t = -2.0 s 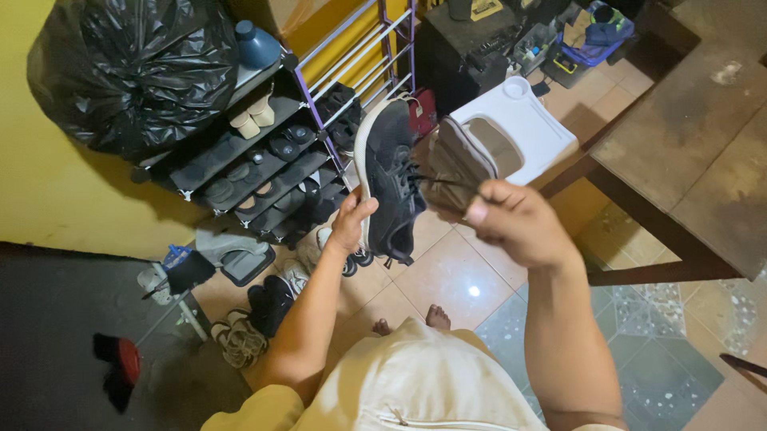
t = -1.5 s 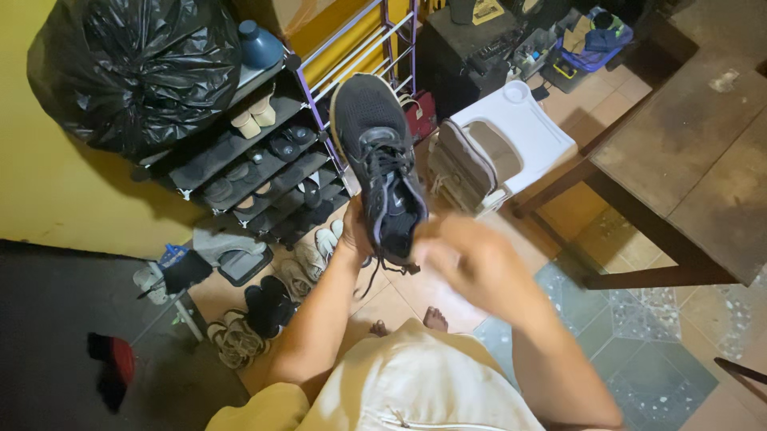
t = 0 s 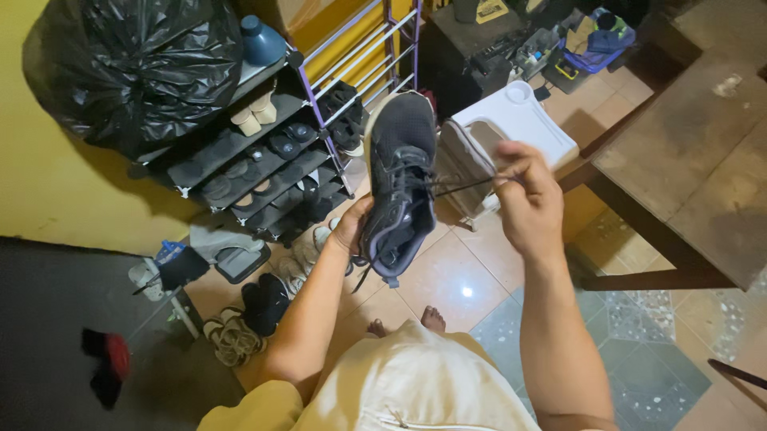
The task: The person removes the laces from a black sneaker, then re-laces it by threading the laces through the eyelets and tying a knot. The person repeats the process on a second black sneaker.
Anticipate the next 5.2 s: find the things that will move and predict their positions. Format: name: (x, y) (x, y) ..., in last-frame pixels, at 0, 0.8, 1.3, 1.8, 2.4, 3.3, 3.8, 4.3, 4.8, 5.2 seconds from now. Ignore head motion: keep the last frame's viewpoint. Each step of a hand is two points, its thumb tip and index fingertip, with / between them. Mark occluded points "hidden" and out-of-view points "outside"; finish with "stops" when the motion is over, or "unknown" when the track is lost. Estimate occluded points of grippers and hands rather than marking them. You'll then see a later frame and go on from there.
black sneaker with white sole: (399, 182) (398, 179) (392, 178) (433, 179) (425, 149) (427, 157) (420, 147) (402, 134) (415, 165) (423, 164)
black shoelace: (441, 187) (444, 178) (416, 194) (443, 165) (426, 170) (422, 174) (421, 207) (408, 190) (420, 213) (435, 189)
left hand: (370, 197)/(399, 191) (369, 194)/(399, 193) (367, 195)/(394, 196) (377, 176)/(376, 168) (385, 179)/(413, 187) (395, 183)/(422, 180) (379, 177)/(407, 168) (363, 171)/(388, 158) (393, 188)/(406, 173) (407, 188)/(408, 174)
right hand: (501, 177)/(500, 183) (505, 164)/(500, 168) (453, 221)/(448, 208) (451, 195)/(465, 201) (426, 209)/(441, 210) (425, 191)/(434, 176) (426, 211)/(428, 194) (443, 229)/(445, 220) (431, 189)/(435, 183) (454, 186)/(456, 181)

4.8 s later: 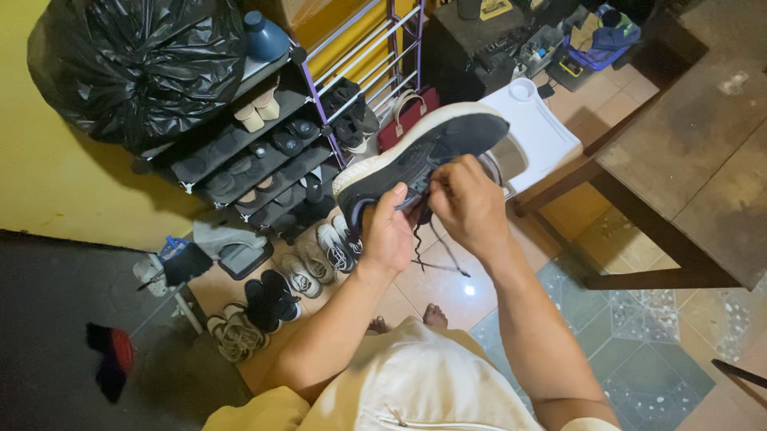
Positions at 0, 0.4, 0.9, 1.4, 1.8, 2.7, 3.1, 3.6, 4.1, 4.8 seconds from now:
black sneaker with white sole: (419, 162) (428, 160) (431, 166) (423, 176) (418, 175) (412, 181) (414, 176) (411, 175) (417, 174) (410, 166)
black shoelace: (425, 210) (440, 186) (433, 196) (431, 202) (433, 200) (433, 201) (433, 208) (437, 205) (436, 197) (421, 198)
left hand: (398, 185)/(410, 169) (411, 185)/(413, 170) (413, 185)/(415, 167) (422, 190)/(424, 179) (411, 183)/(418, 176) (414, 187)/(416, 181) (414, 186)/(415, 177) (416, 183)/(417, 175) (429, 193)/(428, 182) (384, 175)/(390, 167)
right hand: (436, 186)/(441, 180) (460, 182)/(461, 177) (457, 182)/(456, 184) (438, 195)/(450, 199) (492, 173)/(504, 153) (467, 190)/(460, 167) (444, 196)/(448, 187) (457, 177)/(463, 179) (445, 197)/(449, 203) (406, 319)/(412, 310)

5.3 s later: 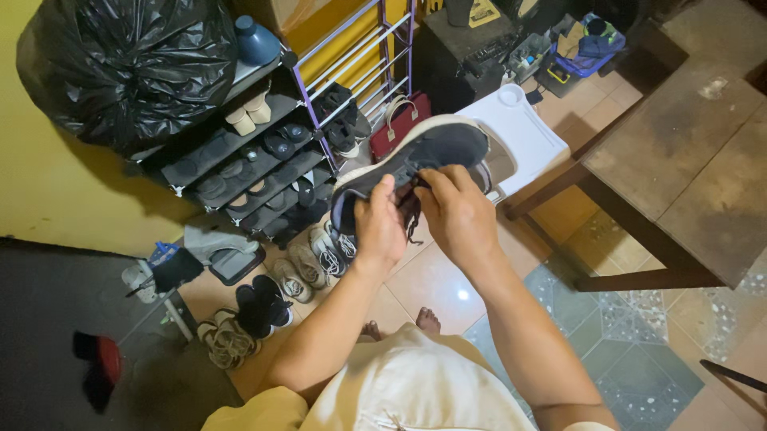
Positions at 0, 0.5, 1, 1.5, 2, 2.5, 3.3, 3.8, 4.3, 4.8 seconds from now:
black sneaker with white sole: (410, 165) (416, 165) (415, 166) (409, 165) (410, 171) (411, 177) (434, 180) (437, 178) (433, 193) (414, 180)
black shoelace: (412, 194) (423, 194) (420, 197) (420, 193) (419, 199) (419, 197) (444, 182) (445, 184) (438, 193) (424, 186)
left hand: (386, 179)/(399, 173) (405, 180)/(409, 169) (399, 179)/(404, 170) (388, 178)/(388, 169) (384, 180)/(389, 176) (390, 182)/(391, 177) (433, 210)/(432, 196) (405, 222)/(423, 203) (435, 221)/(426, 207) (418, 210)/(410, 195)
right hand: (419, 190)/(426, 177) (438, 180)/(441, 180) (421, 200)/(425, 191) (439, 202)/(443, 193) (432, 204)/(428, 192) (427, 210)/(430, 208) (459, 193)/(457, 191) (461, 192)/(461, 195) (446, 198)/(450, 199) (427, 200)/(435, 203)

